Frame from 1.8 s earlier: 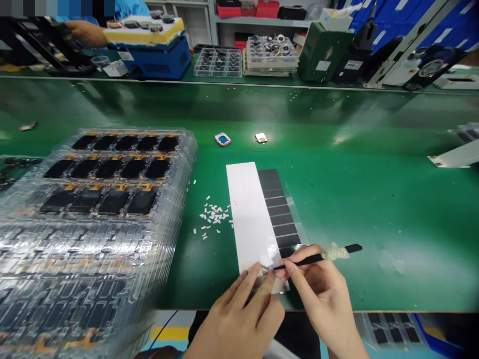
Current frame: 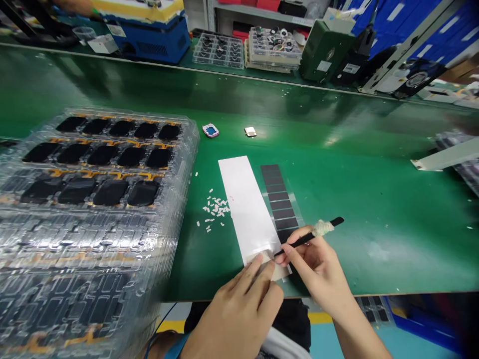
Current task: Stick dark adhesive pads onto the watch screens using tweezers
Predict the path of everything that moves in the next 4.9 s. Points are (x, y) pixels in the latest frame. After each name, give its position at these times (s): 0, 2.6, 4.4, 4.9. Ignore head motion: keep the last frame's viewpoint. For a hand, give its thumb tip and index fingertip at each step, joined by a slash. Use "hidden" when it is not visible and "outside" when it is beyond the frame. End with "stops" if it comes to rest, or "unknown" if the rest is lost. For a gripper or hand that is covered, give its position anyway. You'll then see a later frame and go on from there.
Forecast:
black tweezers with taped handle: (308, 236) (319, 241) stops
right hand: (286, 243)/(291, 243) (303, 259)/(313, 252) (311, 253)/(307, 248) (300, 252)/(307, 252)

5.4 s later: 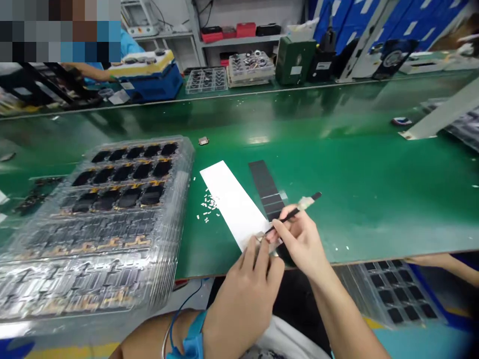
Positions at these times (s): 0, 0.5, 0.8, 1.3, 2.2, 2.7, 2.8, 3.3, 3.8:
black tweezers with taped handle: (293, 212) (305, 197) (264, 216) (265, 134) (281, 184) (285, 189) (288, 200) (285, 218) (285, 219)
watch screen with flex cable: hidden hidden hidden hidden hidden (250, 231) (232, 223) stops
small pale adhesive patch: hidden hidden hidden hidden hidden (256, 205) (257, 212) (239, 222) (239, 222)
left hand: (265, 276)/(274, 263) (268, 278)/(273, 267) (274, 275)/(273, 266) (274, 275)/(273, 266) (264, 262)/(269, 263) (246, 236)/(257, 232) (233, 220)/(239, 219) (230, 214)/(237, 219) (230, 215)/(237, 220)
right hand: (274, 217)/(282, 218) (280, 206)/(280, 209) (265, 229)/(267, 233) (235, 173)/(248, 177) (270, 189)/(267, 200) (276, 190)/(280, 191) (280, 198)/(285, 199) (268, 219)/(275, 216) (267, 221)/(274, 218)

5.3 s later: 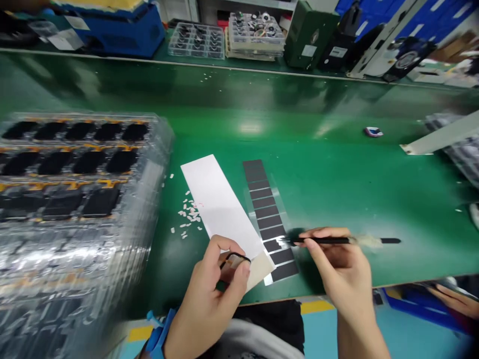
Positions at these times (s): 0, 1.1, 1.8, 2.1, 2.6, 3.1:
black tweezers with taped handle: (341, 240) (331, 237) (353, 298) (340, 320) (338, 302) (343, 300)
watch screen with flex cable: (233, 267) (275, 270) (261, 271) (260, 268) (261, 260) (263, 260)
left hand: (244, 262)/(240, 265) (269, 270)/(282, 269) (264, 266)/(285, 254) (261, 265)/(281, 241) (263, 262)/(272, 223) (263, 261)/(270, 222)
right hand: (310, 239)/(315, 237) (301, 240)/(307, 237) (314, 280)/(336, 292) (306, 292)/(332, 307) (296, 273)/(318, 286) (295, 274)/(316, 282)

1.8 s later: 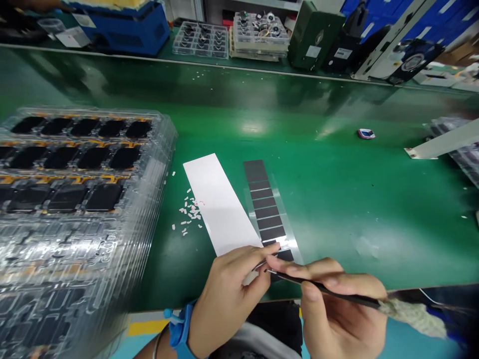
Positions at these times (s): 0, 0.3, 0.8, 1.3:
black tweezers with taped handle: (348, 297) (335, 318) (333, 300) (339, 299)
watch screen with flex cable: (258, 269) (258, 266) (259, 258) (261, 258)
left hand: (262, 264)/(283, 253) (259, 263)/(280, 240) (261, 260)/(271, 222) (261, 259)/(269, 221)
right hand: (310, 279)/(332, 291) (302, 290)/(327, 305) (293, 272)/(314, 285) (292, 272)/(313, 281)

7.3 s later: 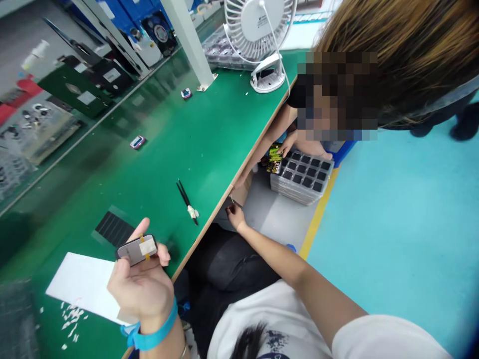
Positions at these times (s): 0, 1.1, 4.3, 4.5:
watch screen with flex cable: (138, 250) (72, 339) hidden hidden
small pale adhesive patch: (147, 246) (86, 329) hidden hidden
left hand: (126, 257)/(149, 237) (43, 355)/(95, 298) unknown
right hand: (222, 205)/(225, 202) (136, 299)/(155, 300) unknown

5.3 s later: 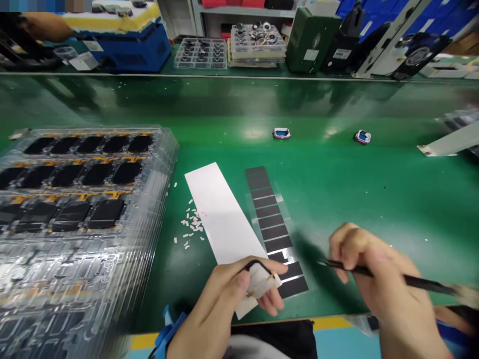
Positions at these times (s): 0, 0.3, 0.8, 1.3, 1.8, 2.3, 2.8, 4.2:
black tweezers with taped handle: (397, 278) (354, 257) (364, 283) (325, 305) (325, 309) (327, 297) (335, 285) (329, 272)
watch screen with flex cable: (260, 279) (258, 270) (263, 262) (261, 260) stops
small dark adhesive pad: hidden (288, 256) (286, 277) (265, 257) hidden hidden hidden hidden
left hand: (247, 265)/(282, 275) (249, 258)/(277, 259) (263, 266)/(277, 237) (262, 263)/(274, 231) (260, 265)/(274, 232) (262, 265)/(272, 230) (261, 263)/(270, 223) (263, 267)/(269, 225)
right hand: (365, 251)/(350, 276) (299, 262)/(311, 254) (318, 270)/(346, 268) (287, 297)/(298, 302) (284, 294)/(297, 310) (289, 281)/(306, 285) (293, 274)/(314, 280) (294, 266)/(312, 265)

